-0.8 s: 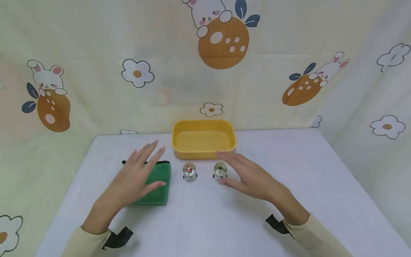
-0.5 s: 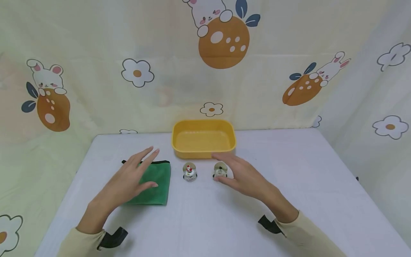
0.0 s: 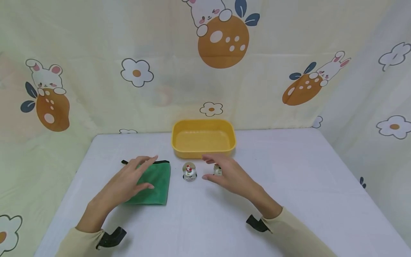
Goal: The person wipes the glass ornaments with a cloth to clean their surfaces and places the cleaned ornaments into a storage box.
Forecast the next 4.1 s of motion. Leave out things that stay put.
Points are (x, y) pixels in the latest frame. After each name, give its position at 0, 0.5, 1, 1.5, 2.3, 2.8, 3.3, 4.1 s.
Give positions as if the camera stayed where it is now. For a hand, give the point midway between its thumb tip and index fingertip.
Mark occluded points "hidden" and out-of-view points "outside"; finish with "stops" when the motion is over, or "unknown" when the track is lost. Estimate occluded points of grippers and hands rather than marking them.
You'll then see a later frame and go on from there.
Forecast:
green cleaning cloth: (150, 183) (150, 183) (150, 183) (150, 183) (151, 183) (150, 183) (146, 179) (166, 169)
snow globe with red figure: (189, 171) (189, 171) (189, 171) (189, 171) (189, 171) (189, 170) (189, 169) (198, 163)
left hand: (164, 171) (163, 174) (164, 175) (167, 178) (169, 181) (163, 179) (158, 169) (175, 160)
right hand: (210, 167) (204, 166) (201, 168) (198, 169) (197, 167) (195, 168) (194, 169) (203, 162)

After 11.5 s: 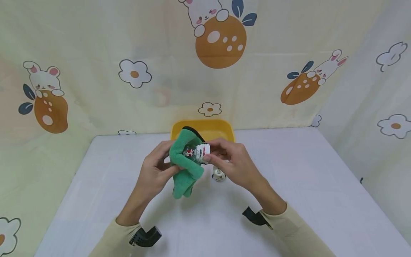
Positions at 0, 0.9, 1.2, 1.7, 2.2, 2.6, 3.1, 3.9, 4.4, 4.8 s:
left hand: (191, 153) (192, 156) (193, 155) (192, 155) (196, 159) (197, 160) (193, 159) (191, 156) (194, 159) (195, 160)

